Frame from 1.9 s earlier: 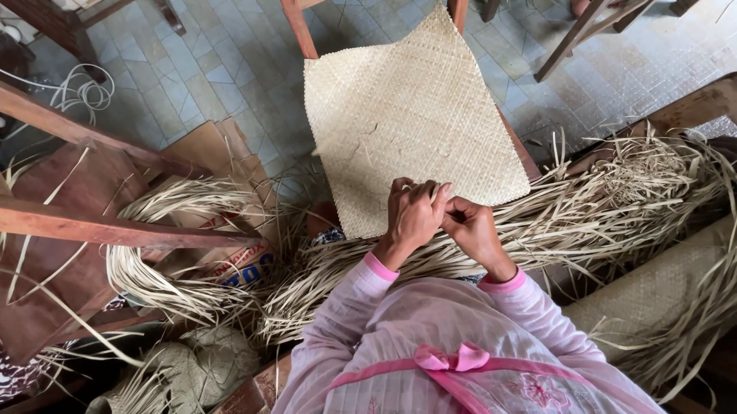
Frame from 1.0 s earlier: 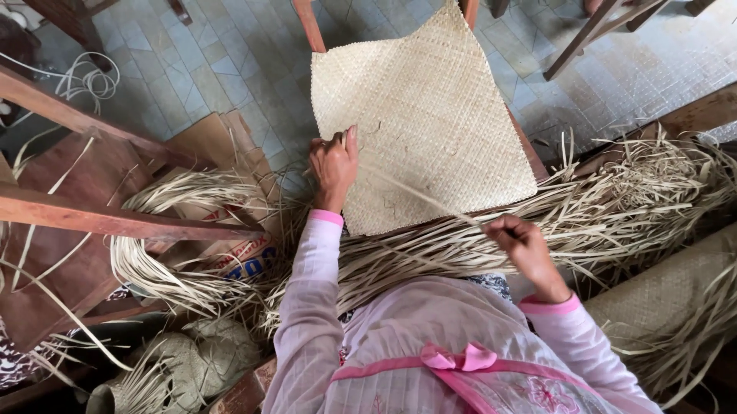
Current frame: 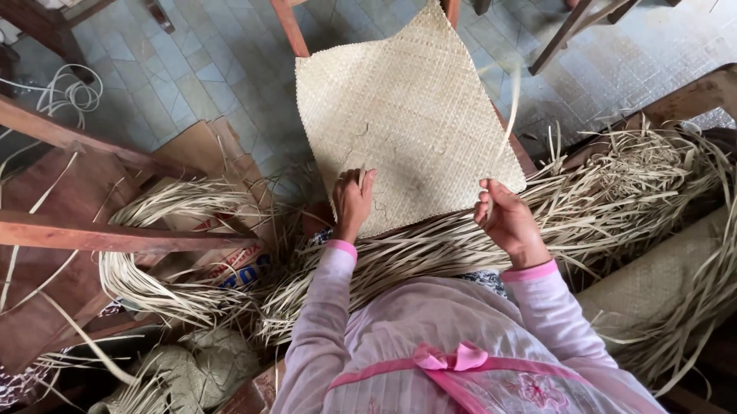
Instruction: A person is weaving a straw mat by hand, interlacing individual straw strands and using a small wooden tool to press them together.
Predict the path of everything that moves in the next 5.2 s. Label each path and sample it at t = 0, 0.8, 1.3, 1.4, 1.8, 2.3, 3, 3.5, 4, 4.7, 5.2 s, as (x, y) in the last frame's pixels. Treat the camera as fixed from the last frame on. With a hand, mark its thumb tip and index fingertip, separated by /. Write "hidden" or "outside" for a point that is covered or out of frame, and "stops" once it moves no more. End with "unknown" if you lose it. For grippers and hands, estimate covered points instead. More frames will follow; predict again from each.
small flat wooden tool: (362, 178) (435, 167) (353, 130) (376, 129) (423, 143) (390, 145) (359, 200) hidden hidden (447, 264) (443, 265)
pale straw strand: (509, 127) (362, 148) (409, 188) (398, 166) (431, 187) (557, 104) (505, 188) (442, 302) (696, 231) hidden hidden
left hand: (376, 168)/(367, 177) (448, 167)/(431, 175) (365, 132)/(355, 148) (388, 132)/(374, 148) (442, 147)/(417, 162) (411, 151)/(411, 147) (356, 210)/(349, 226) unknown
right hand: (490, 183)/(479, 184) (438, 198)/(440, 203) (479, 236)/(472, 231) (491, 212)/(501, 191) (440, 201)/(435, 209) (534, 130)/(529, 131) (718, 143)/(717, 147) (686, 186)/(687, 193) (658, 232)/(662, 240) (613, 266)/(605, 271) (600, 258)/(601, 258)

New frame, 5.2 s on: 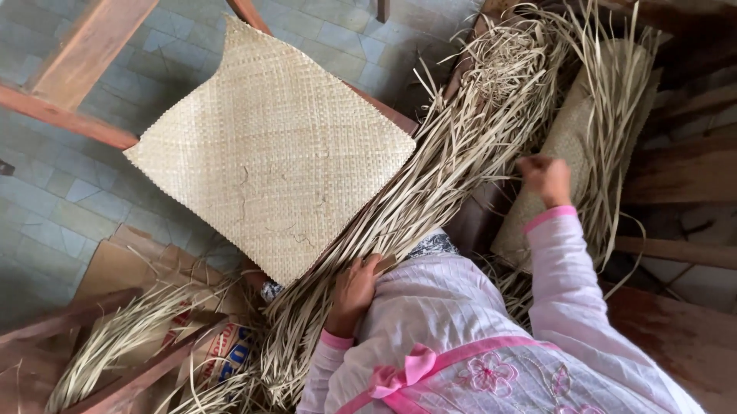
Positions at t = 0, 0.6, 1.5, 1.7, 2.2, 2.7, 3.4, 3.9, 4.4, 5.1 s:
small flat wooden tool: (383, 263) (382, 264) (418, 255) (470, 201) (360, 194) (216, 212) (479, 179) (191, 174) (299, 187) (340, 191)
pale straw strand: hidden (596, 105) (533, 70) (497, 159) (486, 154) (509, 116) (556, 162) (132, 117) (307, 180) (400, 131)
long thin straw strand: hidden hidden hidden hidden hidden hidden hidden (49, 168) (250, 138) (276, 173)
left hand: (382, 277)/(384, 263) (373, 256)/(386, 262) (396, 242)/(427, 220) (449, 180)/(485, 157) (377, 177)/(379, 168) (250, 184)/(221, 177) (468, 165)/(479, 167) (208, 139)/(219, 137) (321, 188)/(324, 165) (357, 195)/(357, 197)
right hand: (518, 167)/(520, 166) (577, 131)/(581, 120) (569, 117)/(564, 107) (513, 171)/(502, 155) (587, 180)/(588, 171) (570, 155)/(577, 154) (527, 195)/(532, 194) (592, 178)/(601, 169) (368, 216)/(350, 199) (388, 138)/(393, 144)

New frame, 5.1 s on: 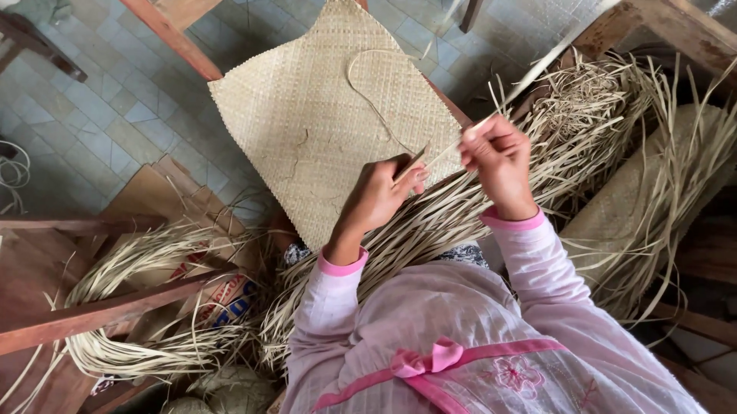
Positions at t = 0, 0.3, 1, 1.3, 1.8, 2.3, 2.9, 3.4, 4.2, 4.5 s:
small flat wooden tool: (409, 166) (366, 193) (365, 192) (276, 169) (410, 188) (394, 174) (308, 138) (404, 165) (369, 138) (278, 130)
pale straw strand: (484, 124) (491, 143) (385, 193) (345, 153) (340, 149) (328, 165) (362, 187) (416, 179) (384, 179) (429, 204)
left hand: (424, 174)/(422, 176) (366, 204)/(362, 203) (369, 189)/(368, 194) (290, 159)/(290, 158) (419, 180)/(404, 190) (406, 170)/(393, 184) (306, 131)/(301, 150) (416, 164)/(407, 167) (388, 137)/(375, 153) (297, 126)/(295, 138)
right hand: (469, 129)/(470, 136) (538, 114)/(537, 128) (398, 199)/(396, 203) (429, 196)/(428, 203) (417, 201)/(416, 212) (402, 203)/(405, 209) (416, 211)/(410, 216) (414, 179)/(408, 187) (401, 195)/(399, 209) (437, 204)/(431, 217)

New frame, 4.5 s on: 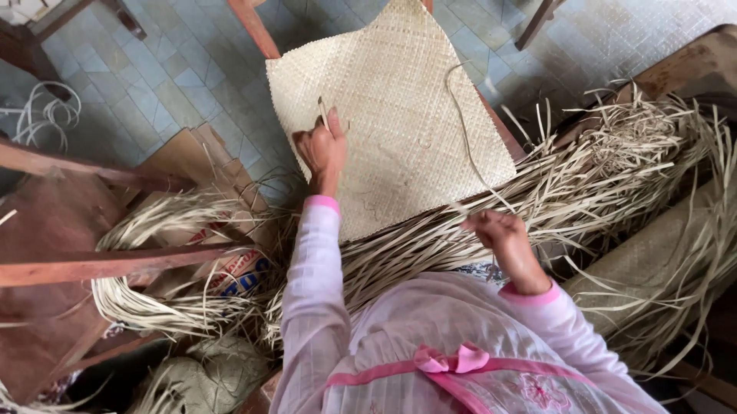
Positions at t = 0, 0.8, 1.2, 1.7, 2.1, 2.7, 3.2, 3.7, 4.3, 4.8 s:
small flat wooden tool: (324, 117) (457, 178) (419, 148) (345, 130) (440, 216) (355, 135) (344, 172) (449, 189) (364, 136) (415, 220)
pale straw strand: (463, 215) (460, 196) (423, 188) (460, 185) (399, 156) (437, 218) (471, 150) (461, 202) (403, 185) (409, 165)
left hand: (344, 117)/(338, 128) (471, 179)/(453, 177) (437, 149)/(419, 162) (356, 123)/(349, 134) (455, 202)/(449, 198) (368, 122)/(372, 139) (360, 176)/(354, 190) (460, 182)/(442, 184) (375, 128)/(367, 141) (422, 197)/(421, 190)
right hand: (471, 216)/(462, 228) (442, 198)/(447, 204) (433, 205)/(434, 207) (482, 212)/(477, 218) (459, 203)/(450, 206) (444, 221)/(440, 229) (473, 191)/(468, 193) (447, 193)/(446, 192) (434, 220)/(433, 222) (452, 203)/(447, 209)

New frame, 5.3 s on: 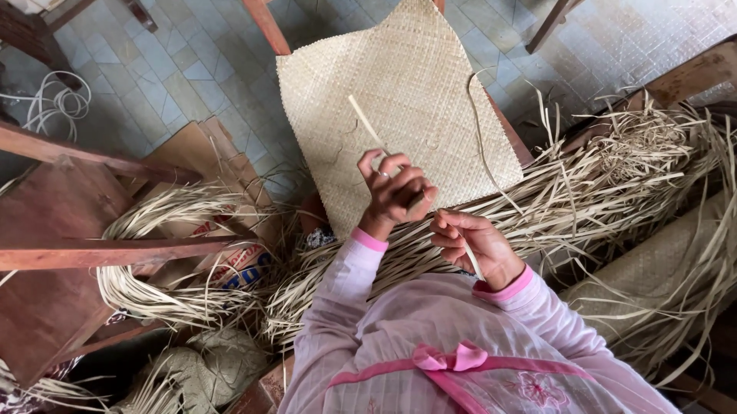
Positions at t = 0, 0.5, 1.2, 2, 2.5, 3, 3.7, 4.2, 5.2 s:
small flat wooden tool: (416, 200) (296, 119) (203, 187) (423, 201) (420, 188) (426, 193) (326, 150) (424, 184) (384, 155)
pale straw strand: (386, 149) (437, 213) hidden hidden hidden hidden hidden hidden hidden
long thin straw strand: (479, 136) (479, 136) (334, 186) (344, 178) (339, 185) (334, 194) (420, 198) (365, 139) (425, 192)
left hand: (424, 183)/(425, 191) (319, 114)/(329, 115) (211, 162)/(183, 149) (427, 191)/(421, 196) (434, 179)/(419, 192) (444, 184)/(429, 193) (336, 136)/(330, 150) (444, 176)/(427, 189) (399, 147)/(391, 160)
right hand: (443, 216)/(439, 225) (448, 241)/(439, 242) (462, 227)/(459, 209) (431, 214)/(420, 208) (443, 209)/(436, 207) (436, 214)/(433, 218) (499, 234)/(491, 237) (471, 199)/(466, 203) (490, 238)/(485, 238)

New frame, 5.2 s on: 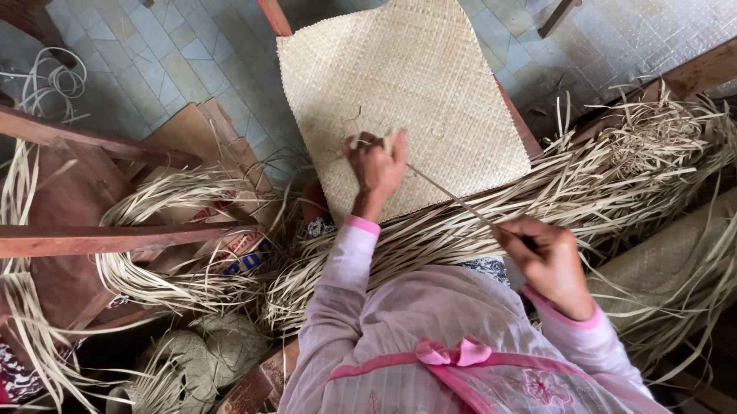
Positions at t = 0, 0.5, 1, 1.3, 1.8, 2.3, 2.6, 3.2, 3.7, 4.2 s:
small flat wooden tool: (389, 143) (420, 153) (288, 96) (434, 180) (430, 155) (348, 130) (461, 176) (407, 149) (363, 141) (412, 167)
long thin straw strand: (432, 184) (442, 181) (423, 159) (458, 192) (447, 192) (422, 168) (476, 194) (448, 191) (450, 186) (438, 188)
left hand: (406, 135)/(397, 148) (436, 146)/(418, 171) (303, 93)/(293, 119) (456, 158)/(452, 174) (452, 149)/(435, 165) (370, 119)/(352, 134) (486, 174)/(467, 188) (427, 138)/(415, 152) (377, 131)/(376, 173) (435, 148)/(416, 177)
right hand: (498, 234)/(493, 233) (485, 185)/(486, 168) (484, 193)/(476, 200) (465, 192)/(461, 197) (458, 206)/(455, 213) (501, 200)/(491, 205) (473, 200)/(469, 207) (488, 223)/(485, 235) (567, 177)/(581, 161) (450, 200)/(445, 191)

